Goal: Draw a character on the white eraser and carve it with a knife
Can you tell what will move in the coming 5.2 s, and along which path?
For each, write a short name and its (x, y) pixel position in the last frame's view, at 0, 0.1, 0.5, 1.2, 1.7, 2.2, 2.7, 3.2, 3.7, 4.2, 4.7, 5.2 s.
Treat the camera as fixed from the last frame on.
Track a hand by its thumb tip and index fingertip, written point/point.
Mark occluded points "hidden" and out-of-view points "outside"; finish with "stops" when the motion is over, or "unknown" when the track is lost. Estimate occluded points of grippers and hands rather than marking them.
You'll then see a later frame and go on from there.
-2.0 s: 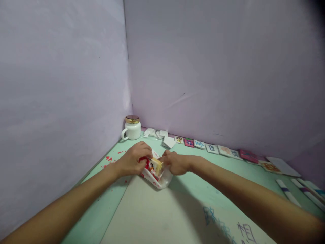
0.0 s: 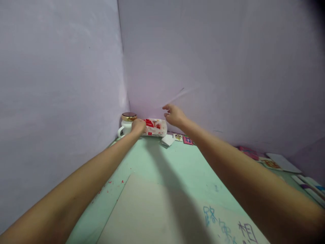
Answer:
right hand: (164, 115)/(162, 109) (171, 123)/(166, 118) (226, 203)/(218, 201) outside/(216, 242) outside outside outside outside outside outside outside outside

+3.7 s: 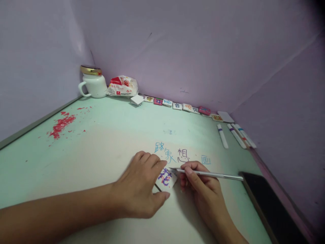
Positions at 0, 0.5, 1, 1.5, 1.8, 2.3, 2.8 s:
left hand: (165, 193)/(168, 168) (164, 189)/(166, 166) (164, 188)/(166, 168) (166, 186)/(167, 166) stops

